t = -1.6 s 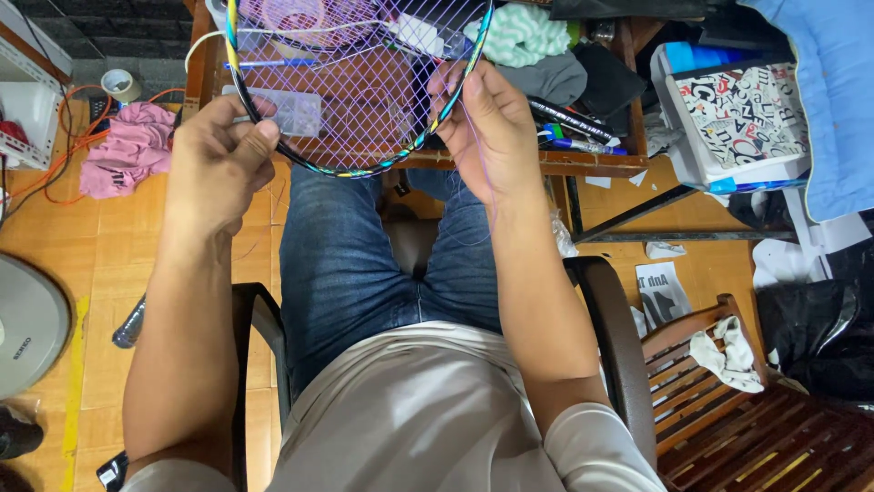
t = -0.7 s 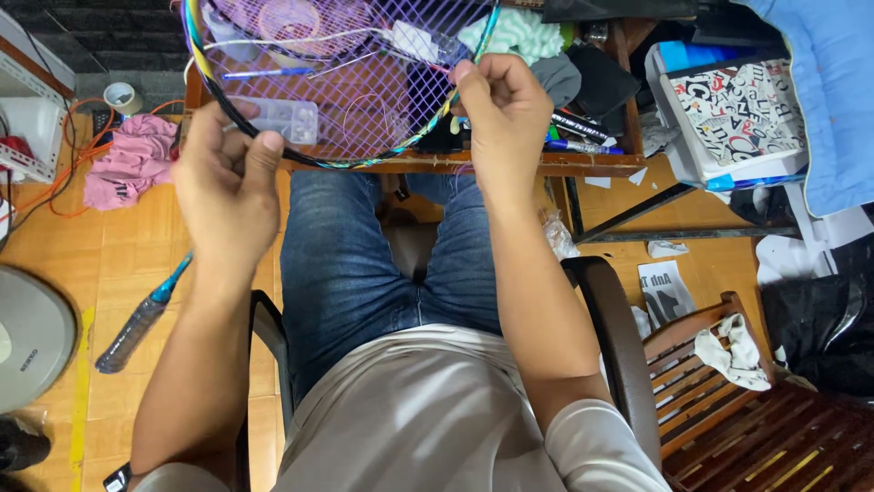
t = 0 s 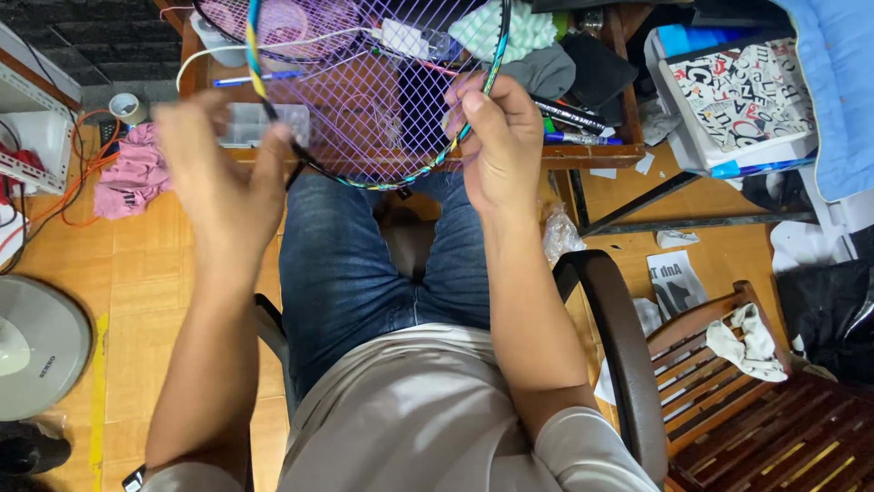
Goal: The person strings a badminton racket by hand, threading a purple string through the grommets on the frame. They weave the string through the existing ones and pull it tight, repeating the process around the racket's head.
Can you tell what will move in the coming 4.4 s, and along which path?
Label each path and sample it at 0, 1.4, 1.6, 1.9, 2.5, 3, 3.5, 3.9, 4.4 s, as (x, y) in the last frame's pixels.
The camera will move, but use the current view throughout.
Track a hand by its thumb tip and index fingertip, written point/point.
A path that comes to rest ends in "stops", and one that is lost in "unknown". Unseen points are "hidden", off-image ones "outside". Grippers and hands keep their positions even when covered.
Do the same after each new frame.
black and teal badminton racket: (377, 82) (404, 135) (416, 146) (430, 181) (427, 165) (426, 175) (420, 186) (427, 201) (431, 214)
purple racket string: (457, 109) (478, 111) (487, 114) (494, 120) (504, 131) (507, 137) (497, 141) (505, 128) (499, 139)
right hand: (471, 99)/(468, 95) (488, 106)/(490, 107) (497, 113)/(495, 111) (499, 122)/(501, 118) (516, 133)/(513, 136) (510, 135)/(519, 140) (507, 138)/(505, 141) (517, 132)/(514, 130) (512, 137)/(512, 142)

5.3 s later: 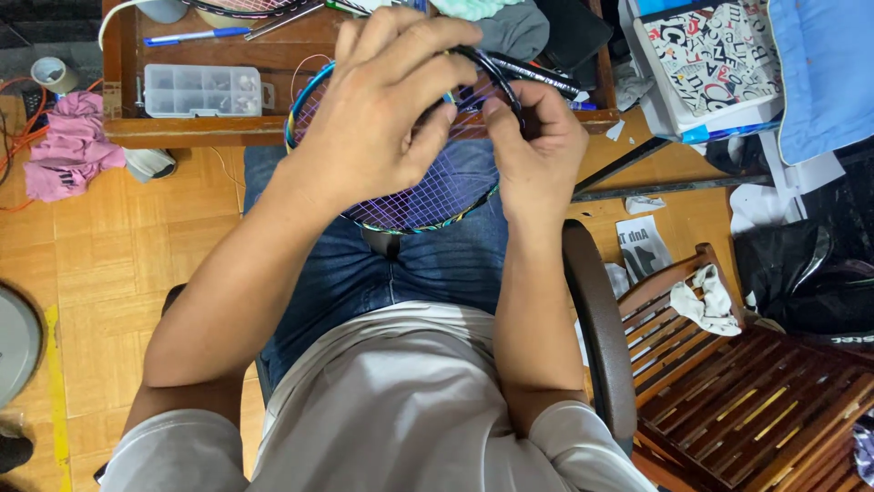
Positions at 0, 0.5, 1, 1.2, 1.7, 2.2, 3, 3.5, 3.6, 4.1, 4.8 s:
black and teal badminton racket: (421, 191) (422, 192) (414, 192) (414, 194) (416, 200) (415, 204) (403, 209) (396, 209) (392, 206) (397, 201) (381, 211)
purple racket string: (475, 104) (470, 120) (458, 115) (454, 120) (443, 136) (443, 142) (425, 158) (407, 155) (409, 155) (413, 142) (408, 157)
left hand: (440, 117)/(460, 86) (459, 122)/(456, 108) (421, 116)/(416, 92) (416, 134)/(421, 93) (430, 137)/(416, 125) (426, 154)/(422, 126) (411, 169)/(404, 147) (385, 157)/(380, 137) (377, 160)/(378, 134) (399, 144)/(393, 140) (397, 152)/(397, 144)
right hand: (493, 100)/(494, 97) (479, 118)/(479, 111) (467, 117)/(474, 118) (467, 125)/(466, 118) (449, 141)/(456, 134) (453, 142)/(451, 131) (431, 163)/(427, 153) (416, 156)/(429, 156) (416, 154)/(429, 154) (421, 147)/(420, 139) (410, 167)/(414, 162)

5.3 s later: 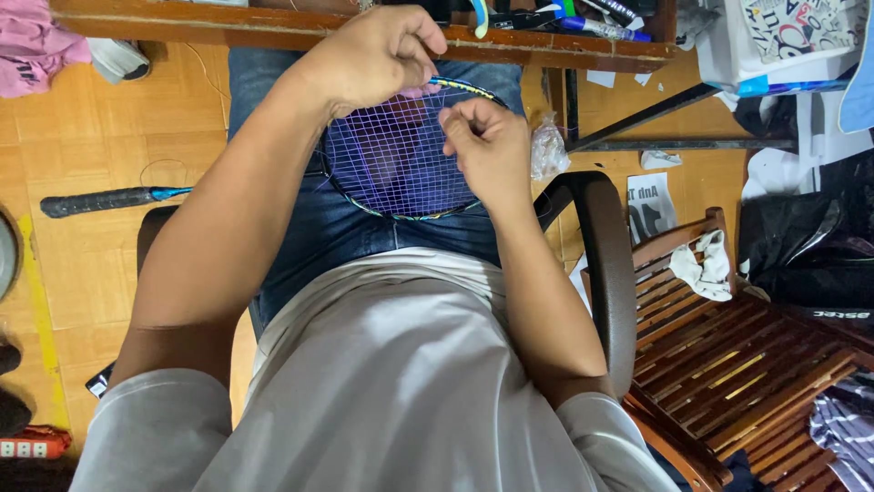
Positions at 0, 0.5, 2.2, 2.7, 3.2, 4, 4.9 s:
black and teal badminton racket: (403, 148) (399, 149) (450, 61) outside outside outside outside
purple racket string: (442, 104) (442, 99) (595, 119) hidden hidden (529, 52) (543, 3)
left hand: (423, 74)/(441, 47) (425, 69)/(439, 45) (346, 102)/(348, 94) outside outside (280, 18)/outside (286, 15)/outside
right hand: (443, 112)/(442, 127) (444, 105)/(445, 119) (669, 103)/(660, 94) unknown

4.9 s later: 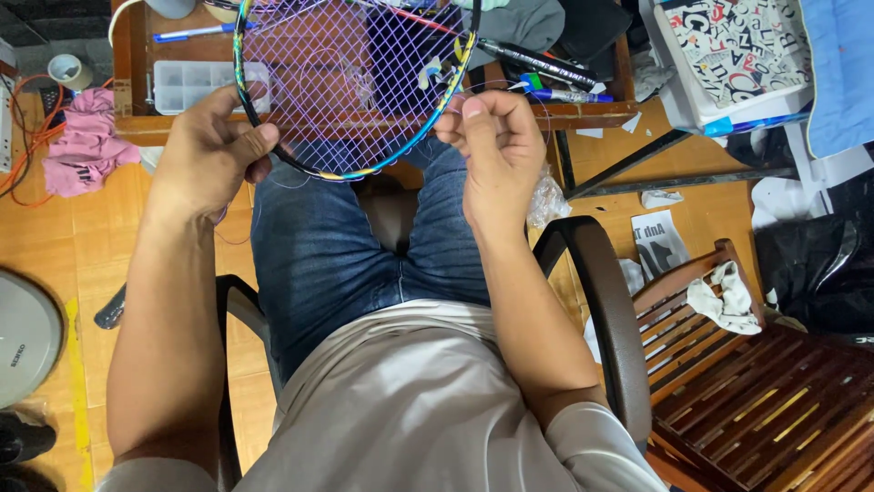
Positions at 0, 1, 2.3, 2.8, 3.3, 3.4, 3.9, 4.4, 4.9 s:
black and teal badminton racket: (352, 79) (361, 78) (370, 68) (343, 61) (326, 73) (321, 73) (326, 70) (344, 63) (351, 54)
purple racket string: (471, 96) (467, 103) (454, 176) (460, 176) (444, 181) (434, 166) (447, 100) (463, 84) (469, 70)
left hand: (277, 128)/(277, 105) (283, 128)/(275, 92) (290, 124)/(274, 78) (272, 118)/(245, 59) (254, 137)/(224, 81) (252, 139)/(222, 83) (255, 140)/(217, 76) (282, 149)/(219, 88) (293, 149)/(243, 92)
right hand: (474, 104)/(470, 106) (475, 104)/(470, 102) (499, 99)/(483, 93) (496, 96)/(485, 97) (474, 95)/(464, 98) (469, 100)/(461, 100) (469, 99)/(459, 99) (476, 78)/(474, 78) (483, 57)/(478, 57)

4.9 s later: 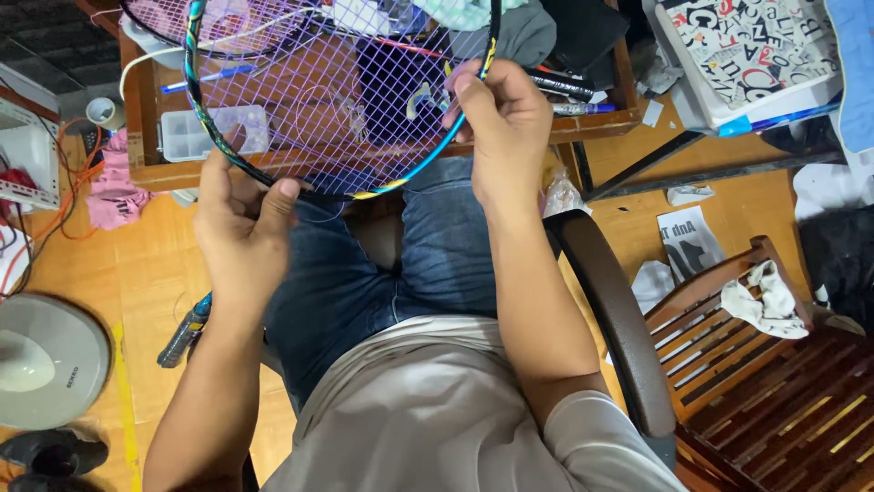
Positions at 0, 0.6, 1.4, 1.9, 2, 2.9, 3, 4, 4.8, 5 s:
black and teal badminton racket: (339, 89) (308, 81) (403, 132) (416, 146) (415, 146) (426, 178) stops
purple racket string: (453, 93) (468, 96) (464, 216) (468, 241) (489, 227) (506, 106) (504, 110) (506, 121) (489, 139) (487, 142)
left hand: (291, 180)/(242, 132) (420, 126)/(441, 90) unknown
right hand: (465, 80)/(461, 81) (486, 95)/(484, 96) (491, 116)/(490, 116) (512, 110)/(507, 115) (506, 109)/(505, 116) (515, 101)/(511, 96) (516, 104)/(511, 99) (509, 116)/(507, 113) (500, 139)/(503, 130) (494, 140)/(499, 134)

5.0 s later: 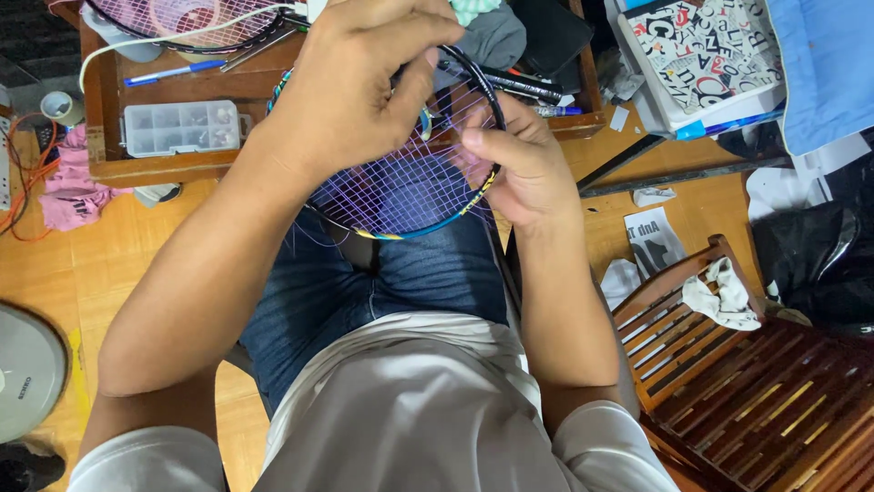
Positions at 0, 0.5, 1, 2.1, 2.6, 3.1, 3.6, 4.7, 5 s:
black and teal badminton racket: (403, 171) (409, 164) (409, 171) (409, 176) (415, 177) (413, 192) (408, 198) (402, 207) (404, 209)
purple racket string: (464, 133) (471, 106) (474, 105) (468, 109) (465, 116) (456, 124) (451, 125) (425, 149) (429, 154)
left hand: (418, 58)/(447, 35) (421, 58)/(452, 41) (427, 62)/(460, 48) (414, 93)/(431, 55) (407, 102)/(440, 72) (438, 129)/(429, 114) (407, 141)/(404, 107) (409, 148)/(401, 140) (407, 150)/(406, 146)
right hand: (471, 131)/(476, 126) (478, 104)/(482, 101) (481, 109)/(482, 106) (480, 110)/(486, 118) (482, 113)/(483, 109) (469, 123)/(465, 118) (462, 127)/(463, 128) (440, 150)/(436, 141) (455, 164)/(448, 158)

